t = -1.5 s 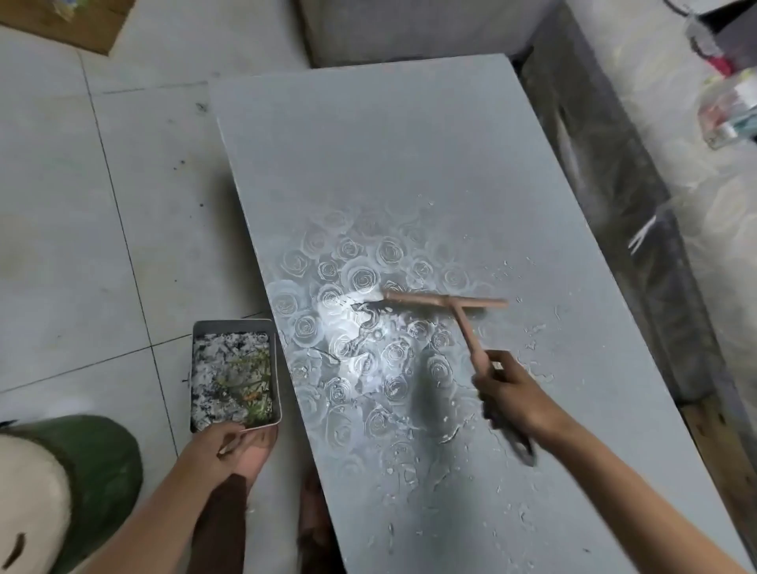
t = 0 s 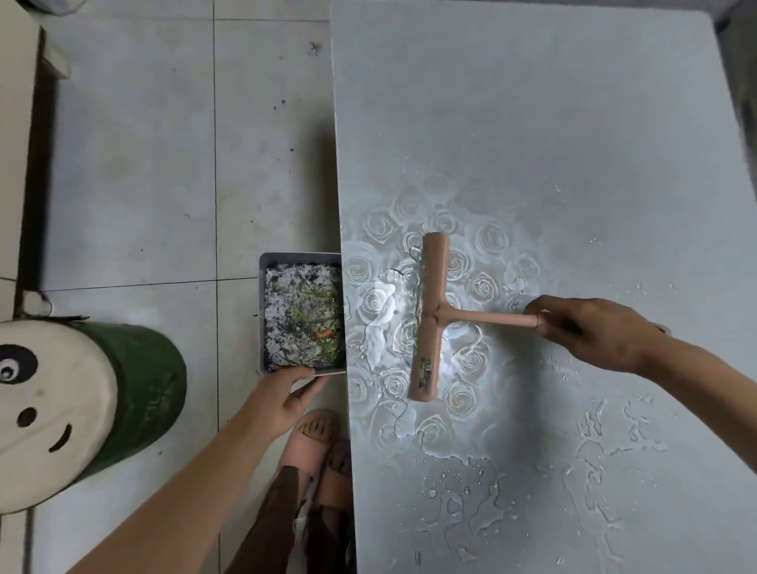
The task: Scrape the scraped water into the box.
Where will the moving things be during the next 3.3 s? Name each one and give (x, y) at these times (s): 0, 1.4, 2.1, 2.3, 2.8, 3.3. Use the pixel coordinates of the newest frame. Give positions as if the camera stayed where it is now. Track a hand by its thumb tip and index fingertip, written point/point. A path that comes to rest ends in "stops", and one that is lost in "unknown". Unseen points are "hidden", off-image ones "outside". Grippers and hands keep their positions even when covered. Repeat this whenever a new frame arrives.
pink squeegee: (461, 316) (429, 286) (408, 287) (372, 280) (402, 214) (407, 240)
rectangular tin box with scraps: (304, 314) (305, 300) (308, 302) (305, 303) (299, 314) (276, 332)
left hand: (315, 375)/(318, 361) (320, 360)/(308, 342) (321, 361)/(310, 344) (320, 364)/(313, 346) (304, 377)/(299, 357) (285, 396)/(280, 381)
right hand: (537, 326)/(525, 318) (503, 285)/(492, 278) (476, 284)/(464, 277) (437, 275)/(429, 269) (433, 269)/(420, 240) (449, 302)/(430, 263)

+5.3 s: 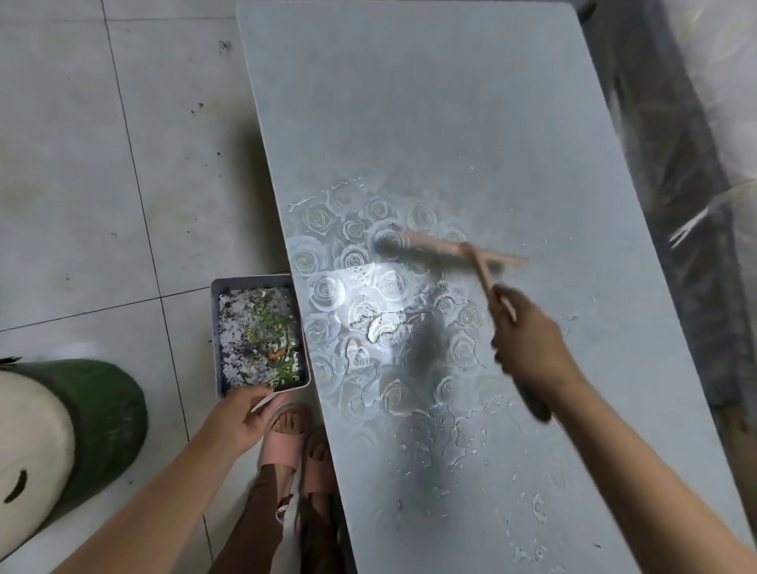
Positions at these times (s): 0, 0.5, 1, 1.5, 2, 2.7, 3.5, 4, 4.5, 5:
pink squeegee: (477, 262) (456, 319) (497, 353) (462, 318) (393, 308) (365, 307) (362, 297) (342, 281) (306, 239) (318, 179)
rectangular tin box with scraps: (259, 335) (260, 335) (260, 335) (262, 332) (263, 330) (264, 330) (264, 330) (264, 329) (262, 329) (191, 327)
right hand: (497, 309)/(485, 289) (465, 365)/(459, 341) (568, 367)/(552, 353) (531, 326)/(513, 318) (455, 310)/(438, 298) (429, 296)/(410, 288) (416, 284)/(402, 280) (401, 270)/(391, 269) (370, 253)/(360, 242) (351, 223)/(346, 210)

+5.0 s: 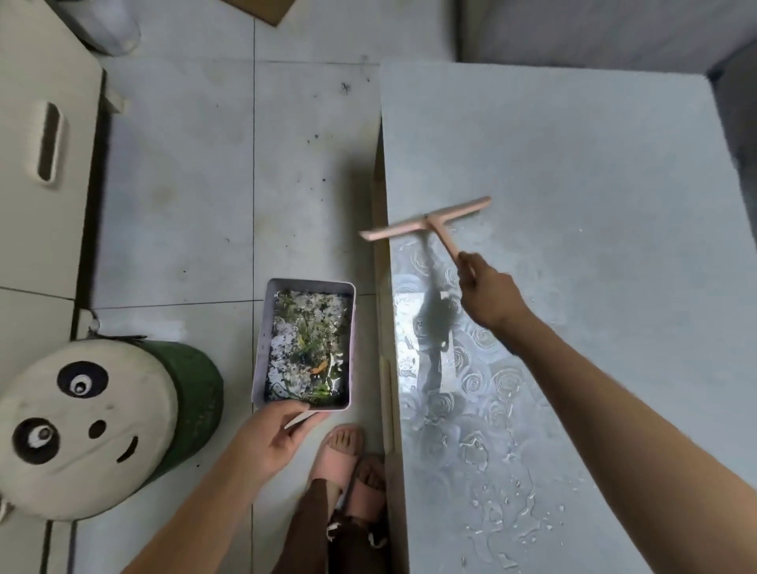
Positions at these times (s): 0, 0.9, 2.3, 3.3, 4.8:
pink squeegee: (440, 230) (482, 359) (602, 269) (478, 231) (452, 169)
rectangular tin box with scraps: (305, 344) (358, 315) (464, 241) (340, 142) (307, 137)
left hand: (312, 406)/(311, 391) (341, 399)/(343, 377) (429, 295)/(429, 291) (304, 197)/(309, 188) (277, 188)/(282, 175)
right hand: (465, 274)/(459, 260) (508, 420)/(495, 378) (612, 324)/(605, 300) (502, 274)/(486, 254) (479, 198)/(472, 203)

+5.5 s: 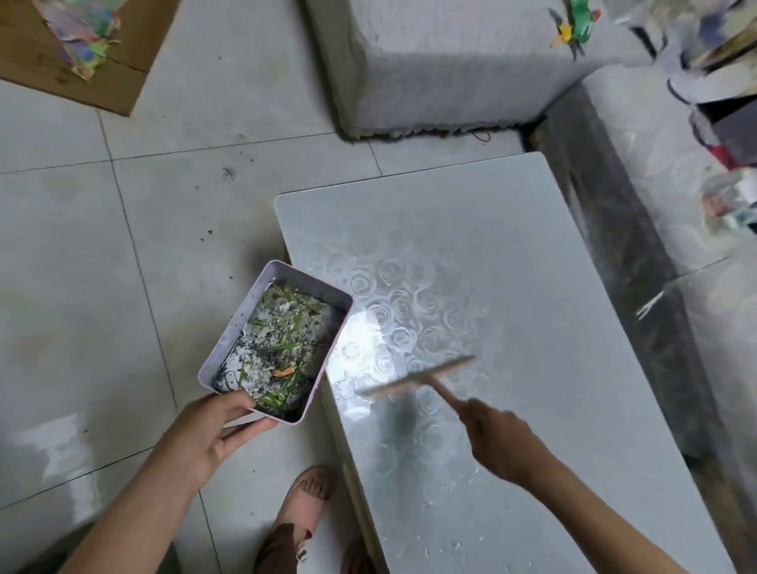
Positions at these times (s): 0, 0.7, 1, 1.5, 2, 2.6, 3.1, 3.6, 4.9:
pink squeegee: (436, 386) (493, 404) (500, 346) (547, 445) (579, 380) (583, 310) (603, 301) (612, 334) (648, 359)
rectangular tin box with scraps: (277, 341) (349, 351) (384, 349) (441, 370) (487, 361) (532, 353) (540, 337) (535, 326) (556, 366)
left hand: (257, 408)/(257, 388) (323, 413)/(328, 405) (358, 408)/(365, 404) (420, 428)/(427, 420) (466, 411)/(468, 407) (510, 395)/(514, 395) (523, 376)/(515, 370) (515, 360)/(508, 357) (533, 395)/(519, 391)
right hand: (472, 418)/(463, 415) (525, 439)/(521, 443) (530, 368)/(517, 361) (581, 477)/(572, 475) (598, 412)/(597, 418) (602, 331)/(597, 333) (627, 323)/(616, 319) (639, 361)/(632, 363) (663, 390)/(643, 374)

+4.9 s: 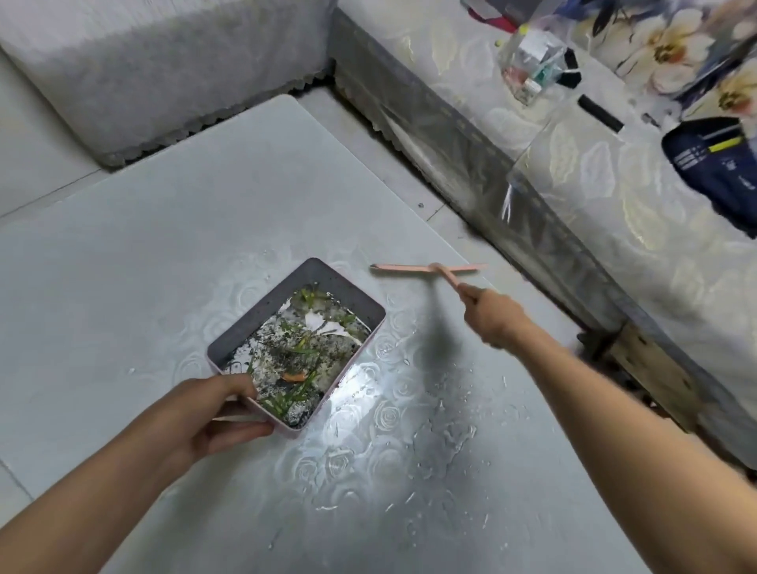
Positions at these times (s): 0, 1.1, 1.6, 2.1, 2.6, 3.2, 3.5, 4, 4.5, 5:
pink squeegee: (446, 273) (521, 358) (489, 421) (522, 440) (515, 406) (393, 340) (357, 427) (186, 303) (223, 378) (169, 381)
rectangular tin box with scraps: (297, 344) (347, 382) (350, 382) (315, 390) (268, 402) (180, 440) (142, 443) (35, 436) outside outside
left hand: (255, 404)/(261, 400) (308, 447)/(314, 439) (312, 455)/(321, 443) (276, 470)/(287, 453) (224, 492)/(243, 473) (131, 540)/(156, 526) (94, 540)/(126, 516) (5, 533)/(17, 515) outside outside
right hand: (470, 302)/(453, 291) (529, 388)/(507, 371) (475, 453)/(476, 425) (495, 466)/(529, 428) (511, 421)/(491, 404) (399, 364)/(398, 339) (355, 479)/(354, 450) (219, 322)/(232, 320) (264, 403)/(270, 392) (209, 408)/(222, 392)

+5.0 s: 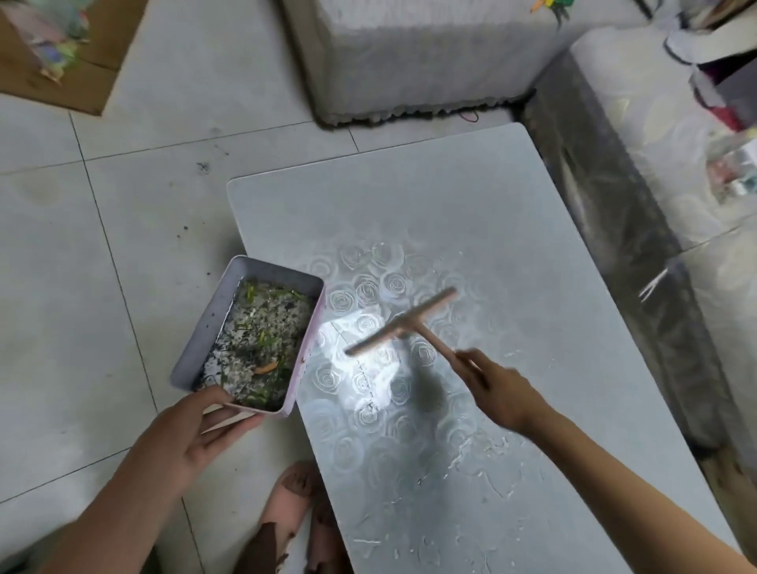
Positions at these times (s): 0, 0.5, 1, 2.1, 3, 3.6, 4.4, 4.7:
pink squeegee: (423, 331) (294, 261) (394, 354) (363, 246) (486, 378) (507, 409) (540, 485) (550, 521)
rectangular tin box with scraps: (251, 336) (213, 330) (202, 334) (200, 362) (301, 357) (349, 424) (350, 472) (357, 483)
left hand: (236, 402)/(239, 389) (202, 396)/(208, 384) (192, 402)/(195, 394) (199, 433)/(201, 421) (289, 429)/(294, 418) (325, 507)/(335, 493) (319, 550)/(327, 539) (320, 565)/(330, 541)
right hand: (458, 365)/(454, 355) (330, 275)/(328, 270) (426, 364)/(427, 362) (389, 270)/(395, 272) (516, 425)/(506, 405) (529, 451)/(520, 444) (535, 526)/(528, 522) (552, 558)/(544, 560)

